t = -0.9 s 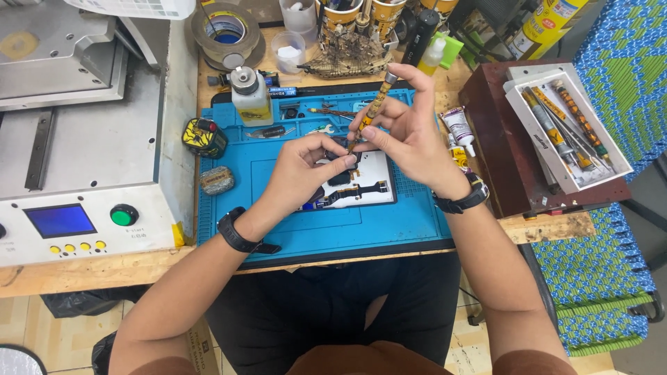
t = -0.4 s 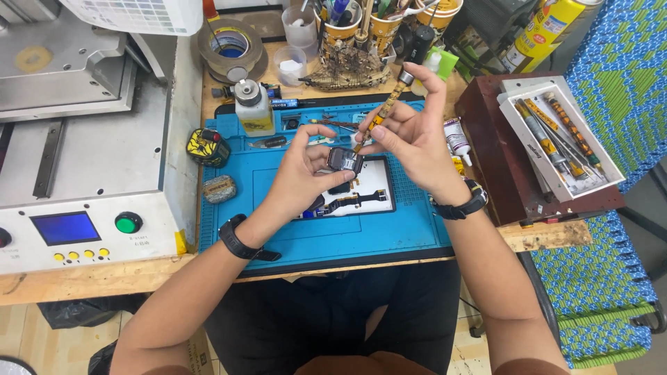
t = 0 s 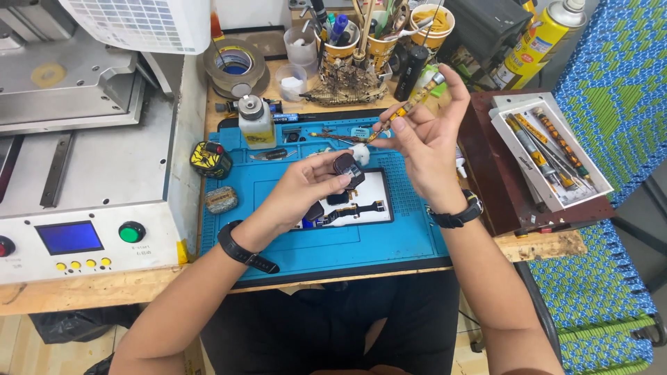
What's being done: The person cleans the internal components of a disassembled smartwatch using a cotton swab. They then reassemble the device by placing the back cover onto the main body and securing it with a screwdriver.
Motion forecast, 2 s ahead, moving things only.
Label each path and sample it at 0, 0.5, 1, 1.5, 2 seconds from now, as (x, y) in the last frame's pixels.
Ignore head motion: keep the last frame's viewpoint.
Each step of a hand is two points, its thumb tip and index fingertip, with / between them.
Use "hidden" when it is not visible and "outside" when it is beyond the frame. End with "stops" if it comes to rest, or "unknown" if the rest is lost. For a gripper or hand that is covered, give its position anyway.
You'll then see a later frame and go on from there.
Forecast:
orange patterned screwdriver: (406, 106) (414, 103) (381, 139) (374, 140) (366, 140)
black smartwatch body: (349, 170) (334, 158) (339, 176) (339, 176) (346, 173)
left hand: (347, 180)/(351, 150) (325, 152)/(343, 146) (332, 159)/(357, 161) (331, 161)/(355, 160) (337, 162)/(355, 153)
right hand: (395, 121)/(439, 72) (405, 110)/(453, 69) (366, 153)/(409, 113) (363, 153)/(396, 116) (362, 151)/(387, 113)

